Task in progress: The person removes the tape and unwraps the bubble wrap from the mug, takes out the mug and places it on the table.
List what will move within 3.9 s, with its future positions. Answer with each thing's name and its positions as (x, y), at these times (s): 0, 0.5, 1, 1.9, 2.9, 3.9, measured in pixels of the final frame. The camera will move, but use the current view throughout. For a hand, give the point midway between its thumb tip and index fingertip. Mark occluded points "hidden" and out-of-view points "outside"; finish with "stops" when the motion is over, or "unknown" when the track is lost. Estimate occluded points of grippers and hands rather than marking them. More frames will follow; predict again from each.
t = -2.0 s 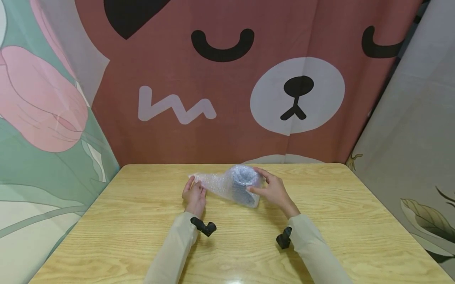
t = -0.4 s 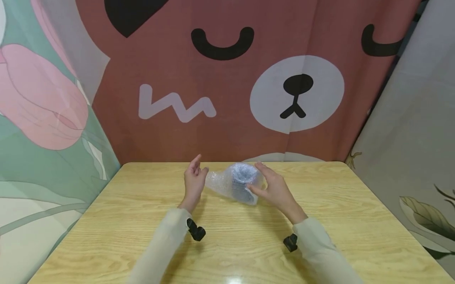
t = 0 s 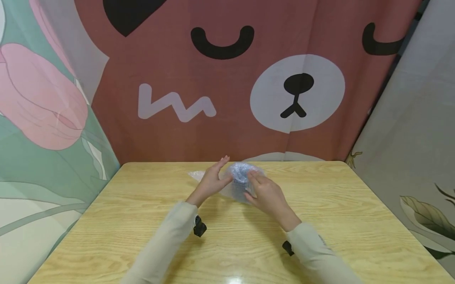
left hand: (233, 167) (240, 173) (243, 174) (243, 176) (240, 173) (238, 172)
right hand: (248, 184) (248, 185) (249, 183) (254, 180) (260, 174) (258, 170)

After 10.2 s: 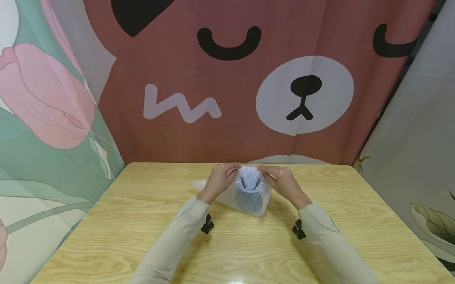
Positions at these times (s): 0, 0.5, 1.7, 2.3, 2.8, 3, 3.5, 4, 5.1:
clear bubble wrap sheet: (242, 191) (242, 190) (242, 190) (242, 189) (242, 188) (242, 187) (244, 185) (246, 181) (245, 178)
left hand: (242, 169) (240, 166) (239, 169) (238, 166) (240, 167) (242, 169) (240, 170) (245, 181) (247, 183)

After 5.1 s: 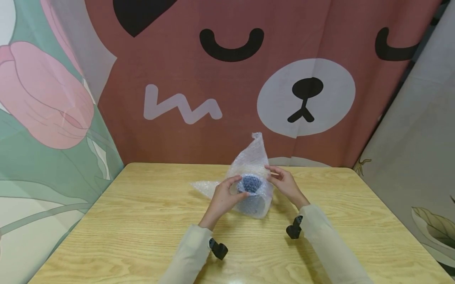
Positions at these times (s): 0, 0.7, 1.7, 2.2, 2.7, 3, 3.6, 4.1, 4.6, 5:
right hand: (268, 172) (269, 174) (270, 174) (272, 171) (268, 172) (260, 182) (260, 190) stops

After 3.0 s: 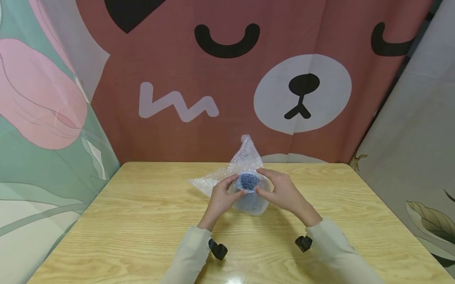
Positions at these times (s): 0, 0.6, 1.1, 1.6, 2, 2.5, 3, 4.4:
right hand: (258, 180) (257, 187) (257, 190) (258, 190) (260, 188) (261, 188) (263, 189) (264, 180)

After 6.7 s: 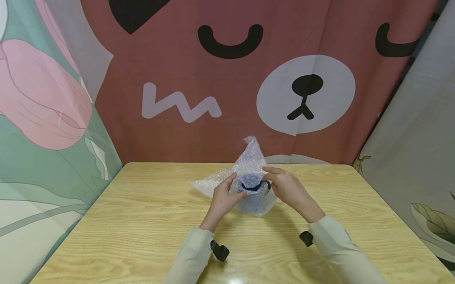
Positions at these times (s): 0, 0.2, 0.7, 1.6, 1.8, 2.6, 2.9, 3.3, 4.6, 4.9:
clear bubble wrap sheet: (245, 179) (245, 179) (246, 180) (248, 180) (248, 180) (252, 181) (252, 181) (256, 180) (268, 180) (270, 180)
right hand: (270, 181) (270, 180) (267, 178) (275, 173) (279, 172) (288, 175) (291, 177) (295, 177) (312, 182) (317, 182)

